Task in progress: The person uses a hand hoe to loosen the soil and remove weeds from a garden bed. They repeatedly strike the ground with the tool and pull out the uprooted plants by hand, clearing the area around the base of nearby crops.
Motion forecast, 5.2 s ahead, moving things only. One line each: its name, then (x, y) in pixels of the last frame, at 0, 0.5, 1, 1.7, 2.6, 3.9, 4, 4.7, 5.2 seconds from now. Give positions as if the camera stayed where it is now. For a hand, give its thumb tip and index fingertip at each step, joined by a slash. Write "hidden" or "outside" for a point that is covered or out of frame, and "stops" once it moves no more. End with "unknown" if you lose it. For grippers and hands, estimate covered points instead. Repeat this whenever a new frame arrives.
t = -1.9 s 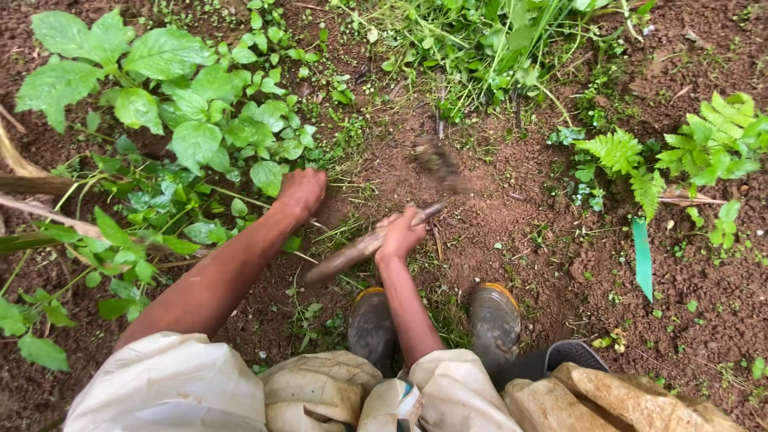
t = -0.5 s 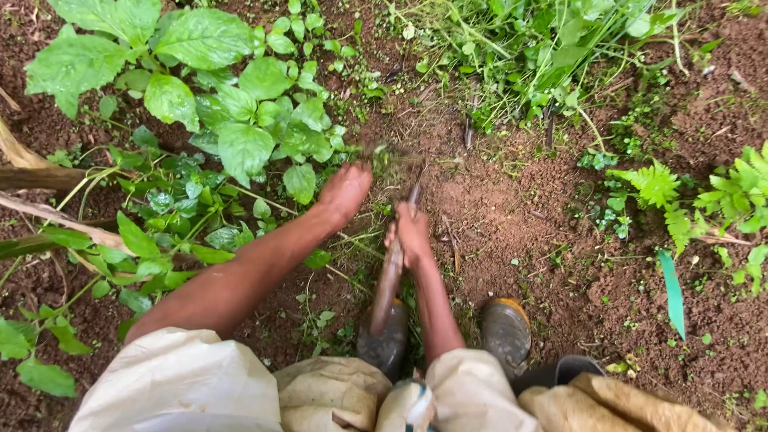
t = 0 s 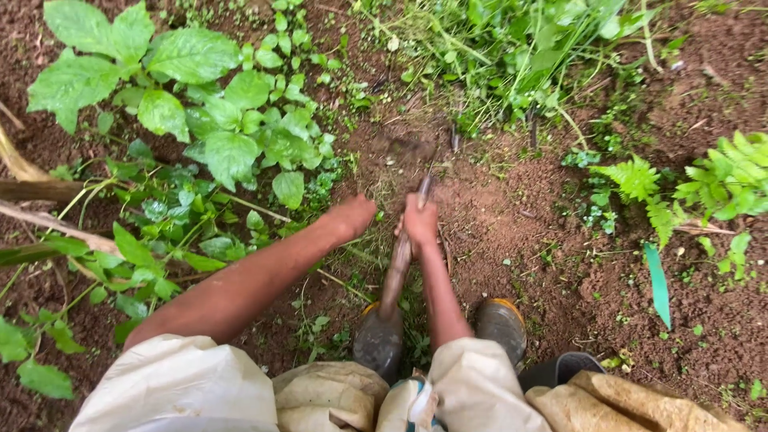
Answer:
hand hoe with wooden handle: (416, 214) (400, 215) (429, 207) (404, 252) (424, 262) (481, 145) (470, 139) (377, 163) (363, 112)
left hand: (360, 219)/(365, 225) (370, 191)/(376, 187) (330, 204)/(326, 200) (335, 256)/(337, 260) (333, 260)/(346, 258) (388, 179)/(398, 178) (374, 166)/(379, 171) (258, 176)/(236, 175) (322, 204)/(320, 199)
right hand: (409, 197)/(403, 209) (394, 195)/(389, 206) (426, 186)/(417, 191) (384, 243)/(386, 252) (407, 252)/(407, 257) (463, 137)/(463, 149) (448, 130)/(453, 142) (358, 143)/(369, 155) (333, 100)/(338, 108)

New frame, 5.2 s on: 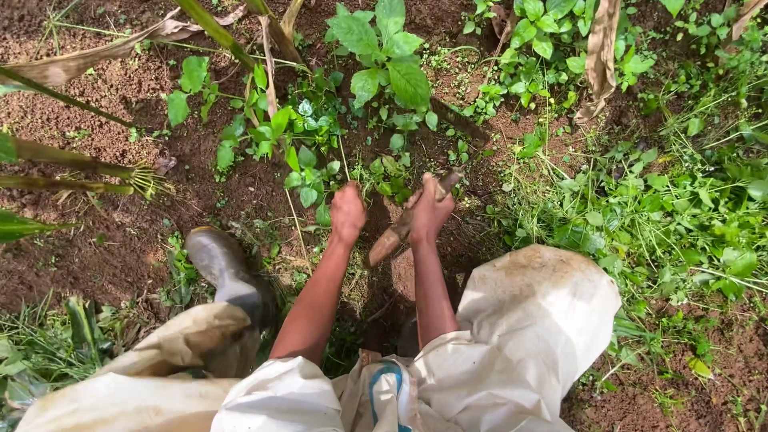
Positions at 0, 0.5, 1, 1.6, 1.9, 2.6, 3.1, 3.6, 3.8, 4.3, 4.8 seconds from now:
hand hoe with wooden handle: (432, 198) (378, 240) (420, 227) (409, 209) (394, 237) (372, 237) (382, 229) (384, 201) (376, 172) (382, 184) (374, 207)
small leafy weed sprig: (310, 180) (310, 180) (310, 180) (310, 180) (310, 180) (325, 243) hidden hidden hidden hidden hidden
clump of leafy green weeds: (294, 120) (294, 120) (294, 120) (294, 120) (294, 120) (294, 120) (294, 120) (307, 152) (313, 150) (311, 156) (315, 218)
left hand: (361, 203)/(363, 199) (354, 226)/(358, 226) (355, 218)/(355, 216) (374, 203)/(377, 222) (336, 208)/(343, 222) (351, 262)/(348, 266) (345, 150)/(362, 132) (326, 163)/(321, 159) (325, 173)/(327, 179) (320, 178)/(328, 183) (324, 232)/(330, 233)
right hand: (428, 176)/(425, 181) (368, 229)/(367, 235) (410, 211)/(408, 216) (400, 195)/(399, 200) (384, 225)/(383, 232) (363, 229)/(362, 236) (370, 222)/(370, 228) (374, 183)/(373, 192) (367, 152)/(362, 162) (371, 167)/(366, 176) (365, 196)/(363, 202)

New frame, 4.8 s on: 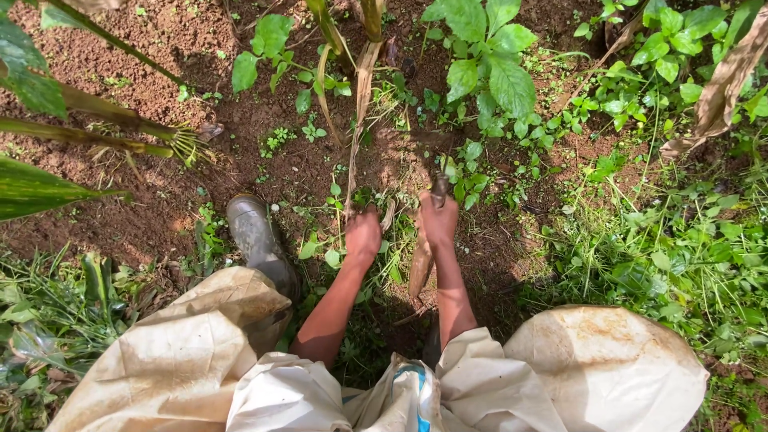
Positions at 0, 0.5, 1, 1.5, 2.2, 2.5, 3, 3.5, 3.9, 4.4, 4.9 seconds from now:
hand hoe with wooden handle: (436, 210) (445, 214) (453, 207) (466, 149) (433, 134) (442, 147) (470, 155) (464, 164) (459, 180) (472, 177) (462, 185)
clump of leafy green weeds: (366, 210) (381, 272) (392, 280) hidden hidden hidden hidden hidden hidden hidden hidden
narrow twisted dry corn leaf: (360, 114) (360, 114) (360, 114) (372, 78) (386, 103) (390, 113) (397, 130) (395, 148) (398, 182) (405, 212) (413, 241)
left hand: (372, 226)/(376, 227) (402, 269)/(404, 274) (414, 128)/(445, 94) (384, 114)/(363, 103) (393, 145)/(394, 136) (397, 146)/(402, 141) (402, 162)/(398, 158) (402, 174)/(404, 179) (401, 214)/(395, 208) (439, 109)/(410, 74) (381, 139)/(391, 132)
right hand: (427, 195)/(424, 202) (434, 200)/(432, 206) (440, 195)/(438, 207) (453, 130)/(448, 142) (421, 122)/(419, 128) (428, 132)/(425, 141) (465, 134)/(457, 143) (455, 144)/(450, 149) (453, 163)/(449, 168) (453, 166)/(455, 180) (443, 185)/(450, 194)

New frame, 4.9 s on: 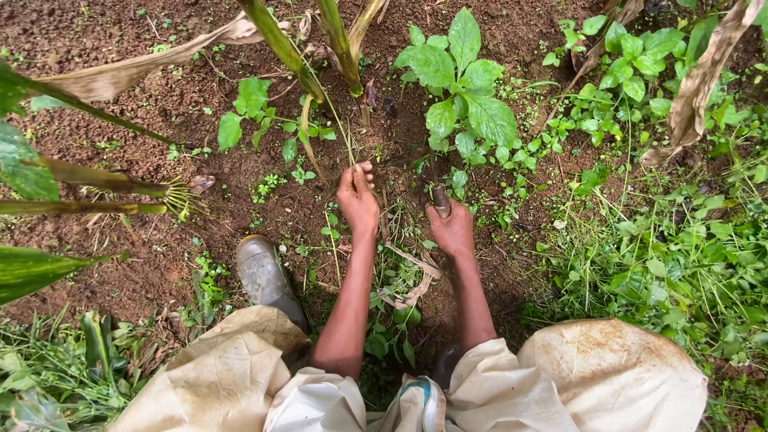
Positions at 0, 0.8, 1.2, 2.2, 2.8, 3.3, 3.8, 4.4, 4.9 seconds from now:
hand hoe with wooden handle: (445, 214) (496, 213) (485, 217) (460, 222) (422, 218) (390, 216) (385, 210) (439, 233) (416, 228)
thin yellow leaf strip with weed sprig: (305, 132) (305, 132) (305, 132) (305, 132) (322, 158) (330, 164) (342, 181) (376, 256) hidden
left hand: (361, 176)/(369, 169) (373, 324)/(350, 325) (368, 170)/(330, 148) (356, 177)/(350, 143) (311, 163)/(332, 189) (324, 183)/(335, 183) (328, 188)/(343, 197) (379, 259)/(363, 259) (290, 202)/(299, 174)
right hand: (427, 215)/(435, 224) (477, 201)/(479, 219) (467, 207)/(467, 225) (444, 204)/(442, 218) (403, 207)/(406, 226) (370, 207)/(375, 220) (369, 201)/(371, 209) (425, 220)/(426, 231) (405, 214)/(403, 225)

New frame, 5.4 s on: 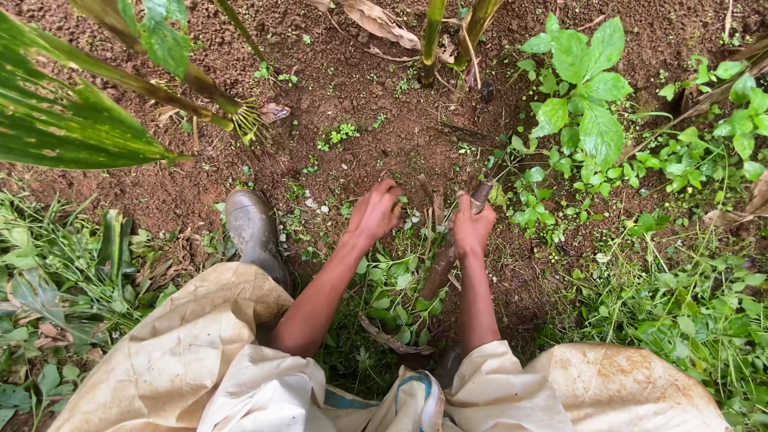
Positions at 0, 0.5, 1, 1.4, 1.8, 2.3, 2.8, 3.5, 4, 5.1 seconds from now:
hand hoe with wooden handle: (470, 214) (468, 212) (462, 208) (466, 208) (476, 210) (579, 249) (574, 252) (583, 280) (567, 305) (559, 302)
broad dry corn leaf: hidden hidden hidden hidden hidden hidden hidden hidden (746, 192) (577, 219)
left hand: (397, 206)/(401, 203) (332, 150)/(338, 133) (359, 143)/(351, 122) (372, 148)/(383, 136) (398, 145)/(410, 137) (421, 232)/(429, 230) (510, 221)/(507, 228) (588, 144)/(568, 102) outside (449, 270)/(438, 277)
right hand: (462, 193)/(459, 203) (457, 196)/(457, 209) (453, 196)/(451, 207) (454, 195)/(453, 208) (460, 198)/(462, 213) (606, 226)/(594, 234) (601, 235)/(590, 244) (606, 260)/(601, 268) (572, 276)/(565, 284) (556, 282)/(550, 291)

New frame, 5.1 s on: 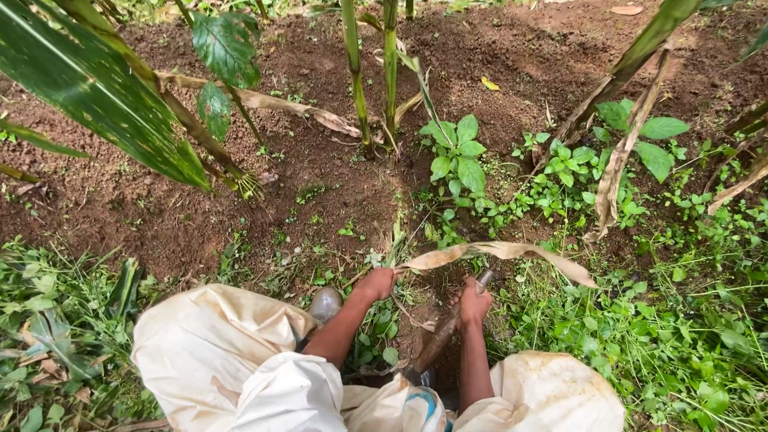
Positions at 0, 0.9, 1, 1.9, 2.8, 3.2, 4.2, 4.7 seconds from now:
hand hoe with wooden handle: (472, 296) (442, 281) (436, 276) (400, 251) (378, 227) (381, 266) (363, 196) (299, 166)
broad dry corn leaf: (494, 251) (477, 334) (477, 334) (477, 334) hidden hidden hidden hidden
long tan dry corn leaf: (270, 102) (270, 102) (270, 102) (268, 110) (291, 218) (329, 304) (321, 307) (321, 307)
left hand: (396, 288)/(389, 297) (384, 238)/(380, 235) (359, 217)/(346, 222) (256, 205)/(268, 172) (291, 254)/(290, 253) (332, 349)/(328, 349) (307, 235)/(298, 231) (265, 182)/(260, 159)
right hand: (468, 281)/(465, 289) (439, 260)/(440, 265) (431, 257)/(433, 265) (388, 245)/(389, 254) (366, 222)/(366, 231) (360, 253)/(363, 259) (349, 185)/(350, 185) (283, 155)/(287, 156)

